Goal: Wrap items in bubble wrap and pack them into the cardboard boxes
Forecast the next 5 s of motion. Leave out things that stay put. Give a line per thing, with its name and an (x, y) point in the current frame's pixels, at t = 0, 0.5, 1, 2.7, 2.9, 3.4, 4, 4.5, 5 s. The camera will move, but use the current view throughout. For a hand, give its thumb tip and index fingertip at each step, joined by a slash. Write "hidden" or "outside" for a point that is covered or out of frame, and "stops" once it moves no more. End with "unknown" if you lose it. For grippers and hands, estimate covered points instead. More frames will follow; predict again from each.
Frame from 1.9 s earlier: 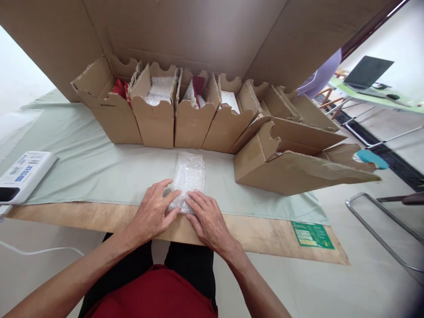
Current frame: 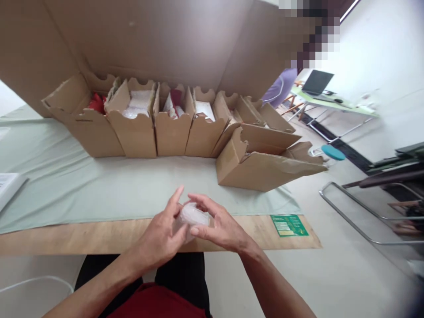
clear bubble wrap sheet: (192, 216) (353, 159) (283, 152) (204, 156) (231, 178) (200, 155) (149, 166) (2, 196) (107, 215)
cardboard box with red and pink snack packets: (262, 161) (262, 161) (266, 166) (186, 164) (219, 190) (185, 163) (189, 162) (186, 163) (186, 163)
left hand: (186, 220)/(180, 185) (254, 169)/(266, 151) (253, 167)/(260, 172) (159, 190)/(153, 172) (174, 205)/(161, 169) (156, 194)/(144, 167) (150, 201)/(148, 178) (73, 193)/(84, 179) (109, 205)/(100, 190)
right hand: (190, 226)/(187, 201) (364, 157)/(368, 155) (292, 148)/(293, 146) (210, 192)/(213, 193) (225, 208)/(229, 202) (221, 192)/(227, 175) (202, 155)/(204, 160) (92, 199)/(91, 204) (133, 226)/(126, 217)

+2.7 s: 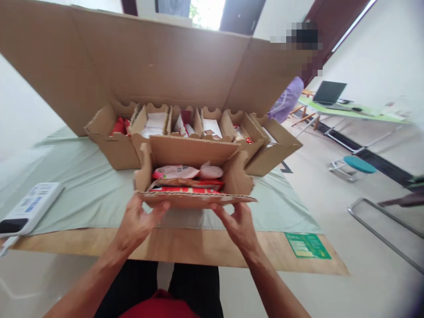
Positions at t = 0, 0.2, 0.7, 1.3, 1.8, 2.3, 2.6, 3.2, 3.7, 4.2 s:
clear bubble wrap sheet: (211, 171) (236, 193) (208, 170) (164, 180) (70, 202) (126, 222) (129, 236) (242, 222) (225, 221) (225, 221)
cardboard box with red and pink snack packets: (194, 178) (225, 203) (193, 177) (198, 177) (194, 178) (194, 178) (194, 178) (194, 178) (197, 178) (146, 192)
left hand: (171, 202)/(165, 185) (184, 216)/(173, 183) (167, 205)/(157, 180) (161, 212)/(159, 190) (100, 201)/(107, 190) (127, 214)/(118, 200) (134, 228)/(128, 208) (154, 213)/(151, 197) (167, 205)/(159, 184) (119, 214)/(114, 196)
right hand: (216, 205)/(219, 206) (231, 221)/(235, 216) (228, 206)/(233, 189) (209, 170)/(211, 174) (121, 207)/(119, 211) (146, 235)/(140, 226) (148, 250)/(145, 232) (264, 218)/(263, 212) (222, 204)/(228, 191) (178, 228)/(182, 203)

